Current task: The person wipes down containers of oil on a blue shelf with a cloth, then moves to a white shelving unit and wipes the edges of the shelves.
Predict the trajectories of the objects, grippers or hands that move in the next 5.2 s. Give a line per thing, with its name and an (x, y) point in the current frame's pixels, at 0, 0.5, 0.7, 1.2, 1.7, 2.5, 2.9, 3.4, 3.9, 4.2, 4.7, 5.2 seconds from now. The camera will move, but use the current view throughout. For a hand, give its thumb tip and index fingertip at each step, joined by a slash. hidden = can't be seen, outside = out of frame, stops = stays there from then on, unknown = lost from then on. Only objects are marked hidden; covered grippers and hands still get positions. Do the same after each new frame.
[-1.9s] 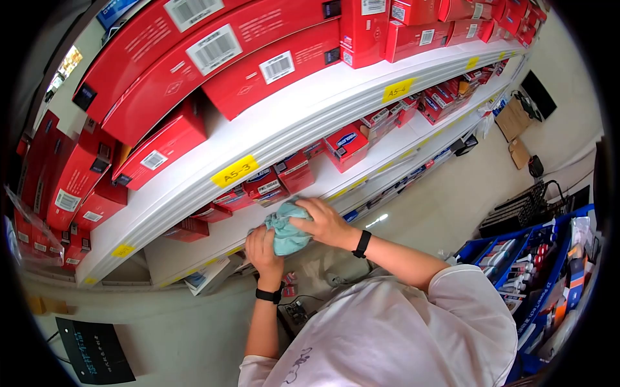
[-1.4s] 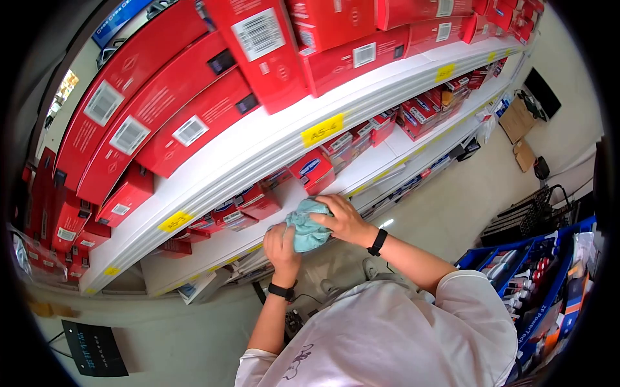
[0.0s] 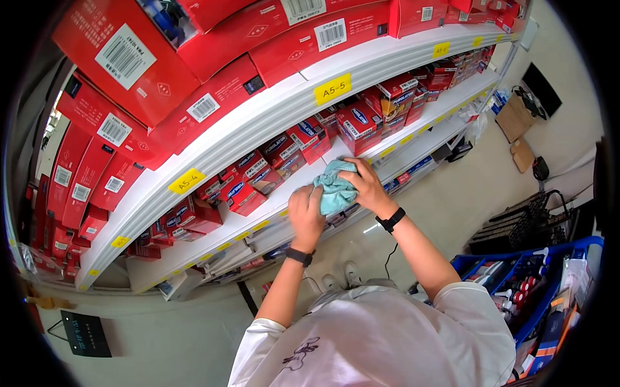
light teal cloth: (336, 188) (323, 193) (305, 204) (263, 228) (246, 238) (280, 221) (314, 201) (335, 189) (365, 172) (375, 166) (358, 176) (317, 198)
left hand: (317, 203)/(319, 185) (303, 207)/(307, 191) (286, 217)/(289, 202) (251, 238)/(246, 226) (237, 247)/(231, 237) (268, 232)/(262, 220) (298, 213)/(297, 200) (319, 202)/(319, 187) (347, 184)/(352, 165) (354, 180)/(360, 161) (337, 190)/(343, 171) (300, 211)/(300, 196)
right hand: (349, 182)/(340, 170) (334, 190)/(326, 177) (318, 199)/(307, 188) (278, 222)/(261, 215) (263, 232)/(244, 225) (296, 211)/(279, 207) (330, 192)/(317, 186) (351, 184)/(341, 176) (382, 168)/(374, 156) (389, 165)/(382, 151) (369, 175)/(363, 158) (333, 195)/(320, 182)

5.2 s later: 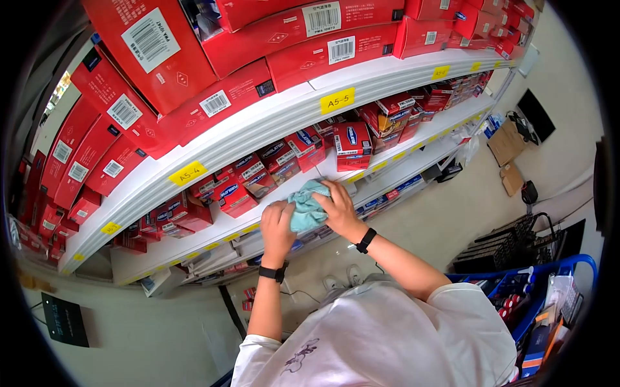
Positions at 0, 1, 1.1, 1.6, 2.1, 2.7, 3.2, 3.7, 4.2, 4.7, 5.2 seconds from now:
light teal cloth: (308, 206) (318, 204) (325, 200) (353, 187) (380, 173) (416, 154) (417, 153) (393, 165) (371, 176) (355, 185) (357, 184)
left hand: (291, 218)/(292, 202) (300, 219)/(302, 199) (306, 215)/(310, 195) (334, 200)/(341, 181) (362, 187)/(369, 166) (400, 164)/(406, 148) (399, 166)/(409, 147) (375, 178)/(383, 160) (352, 191)/(360, 172) (335, 199)/(342, 180) (338, 197)/(345, 179)
right hand: (324, 204)/(313, 191) (334, 203)/(324, 190) (341, 199)/(331, 186) (363, 187)/(360, 173) (389, 173)/(387, 159) (420, 157)/(422, 141) (418, 155)/(423, 139) (399, 169)/(399, 151) (381, 180)/(378, 162) (367, 187)/(359, 171) (371, 182)/(362, 171)

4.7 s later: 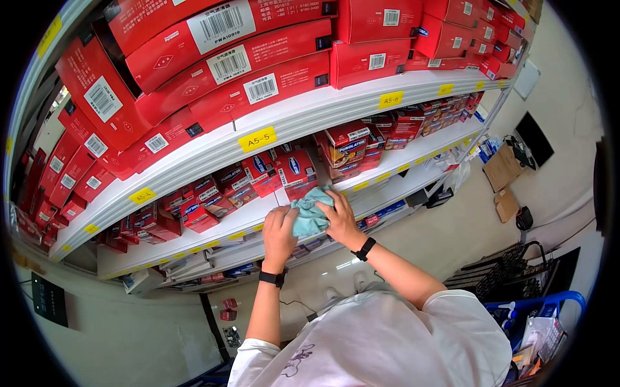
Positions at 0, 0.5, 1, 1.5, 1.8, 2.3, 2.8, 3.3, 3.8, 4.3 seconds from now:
light teal cloth: (311, 213) (314, 212) (338, 202) (360, 194) (379, 186) (404, 174) (428, 163) (437, 158) (419, 167) (401, 175)
left hand: (290, 225)/(295, 208) (294, 223)/(300, 206) (318, 215)/(323, 197) (343, 204)/(350, 187) (361, 197)/(367, 180) (388, 186)/(395, 168) (415, 171)/(422, 156) (422, 166)/(432, 151) (403, 176)/(413, 160) (381, 186)/(394, 168)
right hand: (327, 215)/(316, 200) (331, 210)/(320, 199) (350, 201)/(343, 191) (367, 197)/(365, 184) (386, 186)/(384, 176) (409, 174)/(410, 165) (431, 166)/(434, 152) (434, 162)/(441, 148) (416, 171)/(423, 154) (402, 182)/(407, 164)

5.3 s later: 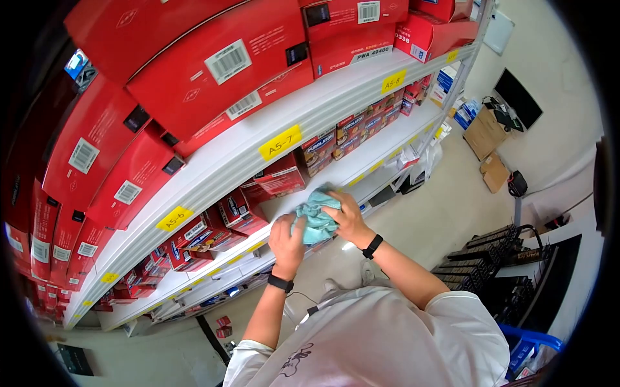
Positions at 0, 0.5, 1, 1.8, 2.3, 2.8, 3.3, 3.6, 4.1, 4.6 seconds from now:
light teal cloth: (317, 216) (354, 191) (385, 169) (398, 159) (384, 169) (360, 188) (332, 205) (330, 209) (335, 206) (369, 183)
left hand: (299, 229)/(301, 215) (335, 205)/(342, 188) (367, 183)/(376, 163) (381, 172)/(391, 153) (366, 183)/(375, 164) (338, 203)/(346, 184) (314, 221)/(318, 203) (311, 224)/(314, 206) (322, 218)/(321, 205) (357, 195)/(359, 178)
right hand: (326, 216)/(322, 205) (359, 191)/(360, 177) (386, 169)/(390, 154) (396, 161)/(403, 145) (382, 171)/(389, 154) (359, 189)/(363, 172) (334, 208)/(337, 190) (333, 212)/(335, 195) (337, 210)/(340, 194) (368, 186)/(375, 170)

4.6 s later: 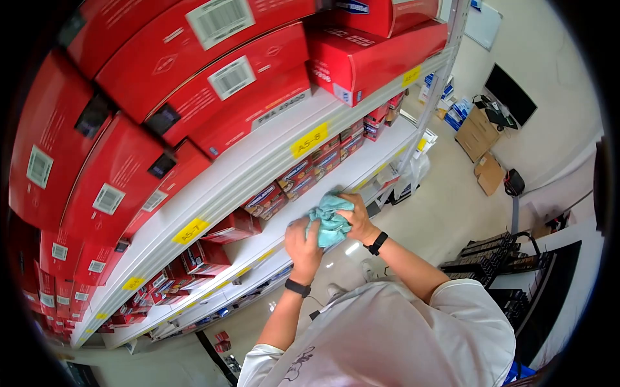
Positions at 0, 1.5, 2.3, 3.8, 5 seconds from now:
light teal cloth: (330, 221) (404, 157) (373, 184) (274, 258) (257, 273)
left hand: (318, 233)/(316, 219) (389, 170)/(396, 151) (357, 198)/(363, 180) (261, 273)/(256, 261) (253, 279)/(240, 273)
right hand: (331, 221)/(335, 208) (399, 160)/(407, 144) (371, 185)/(376, 169) (278, 260)/(273, 248) (272, 274)/(255, 266)

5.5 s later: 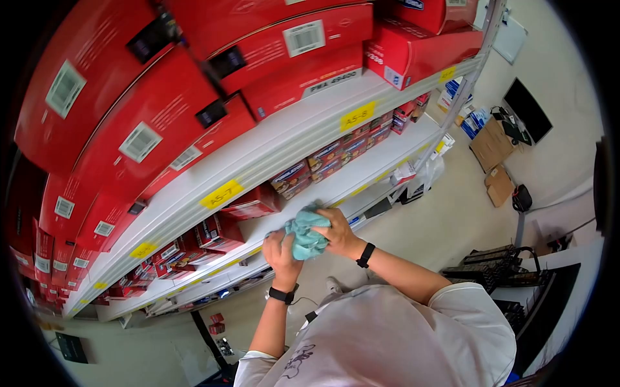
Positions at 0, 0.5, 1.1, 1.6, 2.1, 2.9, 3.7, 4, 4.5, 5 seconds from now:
light teal cloth: (307, 234) (359, 201) (398, 173) (409, 164) (373, 188) (312, 225) (401, 168) (437, 152) (453, 127) (448, 135)
left hand: (301, 241)/(291, 232) (349, 212)/(345, 196) (384, 183)/(389, 165) (394, 174)/(401, 157) (354, 202)/(361, 182) (303, 233)/(295, 222) (388, 180)/(392, 162) (421, 161)/(429, 144) (437, 136)/(453, 117) (439, 146)/(445, 127)
right hand: (315, 238)/(310, 223) (357, 207)/(363, 189) (393, 178)/(402, 161) (409, 168)/(415, 152) (377, 189)/(376, 174) (326, 222)/(318, 213) (407, 167)/(406, 154) (440, 157)/(444, 139) (458, 136)/(460, 116) (450, 139)/(450, 123)

